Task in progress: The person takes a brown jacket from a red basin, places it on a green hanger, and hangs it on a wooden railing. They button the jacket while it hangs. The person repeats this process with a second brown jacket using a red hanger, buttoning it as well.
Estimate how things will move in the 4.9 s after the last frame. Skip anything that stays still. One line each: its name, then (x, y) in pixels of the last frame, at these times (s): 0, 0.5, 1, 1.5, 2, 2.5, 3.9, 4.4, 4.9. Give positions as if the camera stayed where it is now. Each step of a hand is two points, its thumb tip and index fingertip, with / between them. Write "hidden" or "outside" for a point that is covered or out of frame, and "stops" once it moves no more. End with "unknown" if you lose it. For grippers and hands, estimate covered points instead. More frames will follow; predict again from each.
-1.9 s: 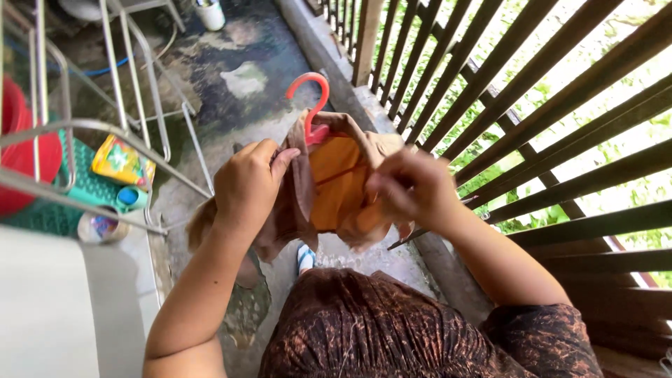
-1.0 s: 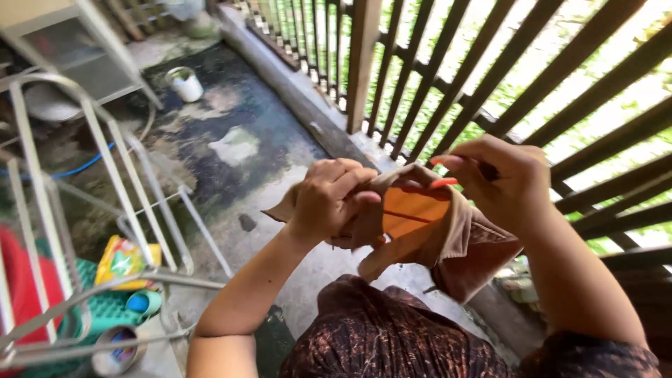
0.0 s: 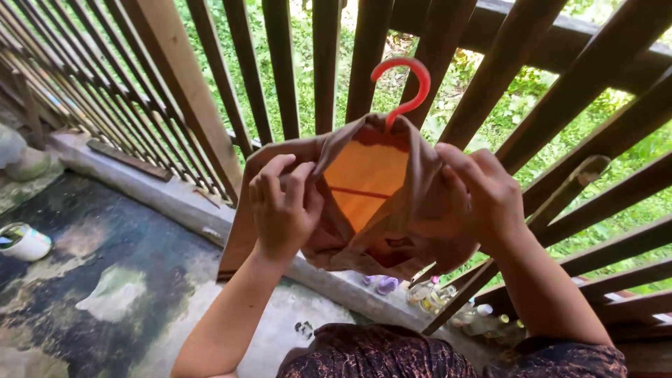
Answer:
brown jacket: (362, 210) (408, 169) (402, 173) (401, 159) (408, 167) (408, 160) (415, 172) stops
red plastic hanger: (386, 130) (444, 41) (438, 56) (462, 100) stops
left hand: (311, 179)/(311, 164) (354, 106)/(362, 70) (378, 141)/(388, 87) (378, 179)/(369, 176) (383, 201)/(385, 189) (395, 215)/(398, 202) (400, 226)/(405, 221) (400, 225)/(403, 219) (388, 215)/(393, 216)
right hand: (448, 170)/(438, 149) (506, 103)/(499, 81) (501, 108)/(491, 92) (424, 202)/(428, 199) (392, 185)/(394, 186) (407, 178)/(405, 177) (403, 230)/(408, 225) (398, 225)/(402, 225) (395, 229)/(391, 227)

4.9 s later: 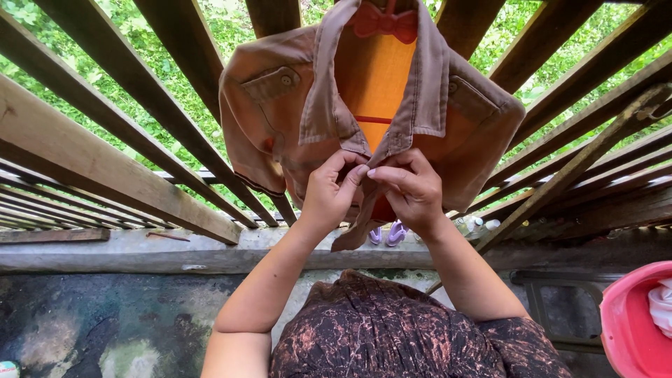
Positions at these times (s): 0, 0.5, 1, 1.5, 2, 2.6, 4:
brown jacket: (368, 116) (366, 122) (369, 134) (371, 125) (379, 118) (376, 118) (373, 123)
left hand: (364, 164)/(368, 163) (246, 90)/(227, 74) (203, 56)/(213, 66) (238, 108)/(243, 101) (361, 165)/(371, 152) (362, 143)/(360, 136) (363, 175)/(360, 172)
right hand: (375, 174)/(371, 173) (490, 110)/(529, 77) (544, 71)/(541, 77) (524, 110)/(524, 112) (370, 166)/(385, 153) (380, 167)/(384, 164) (368, 180)/(370, 173)

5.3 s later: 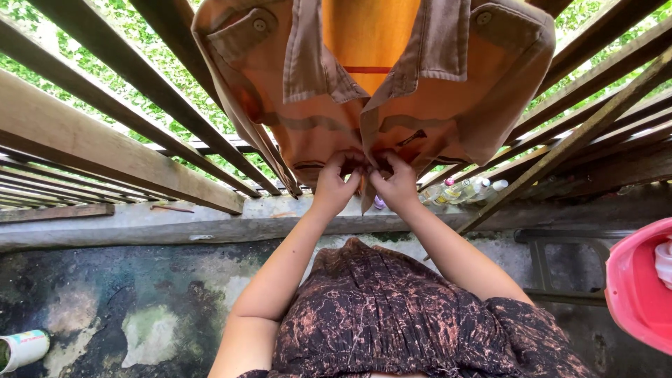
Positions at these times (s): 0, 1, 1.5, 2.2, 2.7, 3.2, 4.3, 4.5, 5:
brown jacket: (373, 100) (369, 100) (368, 102) (369, 103) (368, 104) (367, 103) (360, 101) (353, 101) (350, 103)
left hand: (361, 167)/(361, 157) (359, 177)/(356, 173) (358, 176)/(357, 171) (356, 173)/(355, 172) (354, 174)/(353, 174) (352, 178)/(347, 178) (360, 188)/(357, 179) (364, 189)/(357, 182) (359, 189)/(358, 185)
right hand: (372, 170)/(375, 161) (365, 179)/(369, 173) (365, 179)/(367, 174) (362, 179)/(365, 173) (362, 181)/(364, 175) (362, 185)/(359, 176) (368, 182)/(371, 181) (368, 181)/(371, 177) (370, 190)/(373, 184)

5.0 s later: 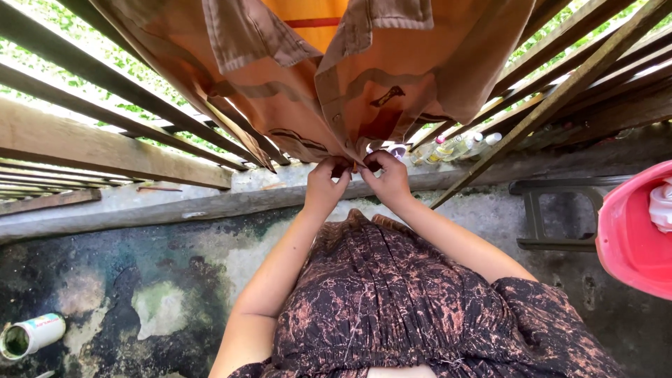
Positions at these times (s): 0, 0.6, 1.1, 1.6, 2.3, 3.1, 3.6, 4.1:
left hand: (349, 168)/(347, 164) (345, 170)/(345, 165) (350, 175)/(342, 169) (341, 170)/(337, 166) (347, 176)/(346, 167) (340, 180)/(340, 173) (356, 184)/(349, 179) (348, 189)/(345, 183)
right hand: (361, 168)/(364, 160) (360, 173)/(355, 168) (354, 174)/(354, 170) (349, 175)/(349, 170) (349, 186)/(350, 167) (353, 179)/(352, 173) (355, 176)/(356, 171) (364, 187)/(364, 179)

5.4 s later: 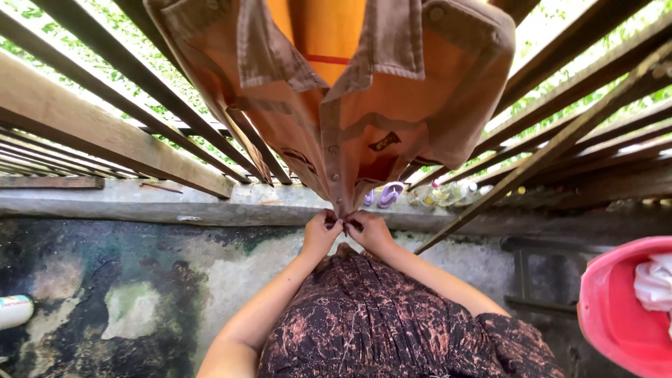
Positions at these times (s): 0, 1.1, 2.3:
brown jacket: (336, 105) (358, 89) (383, 71)
left hand: (342, 221)/(337, 218) (263, 162)/(259, 154) (226, 51)/(225, 47)
right hand: (348, 224)/(346, 219) (411, 182)/(407, 179) outside

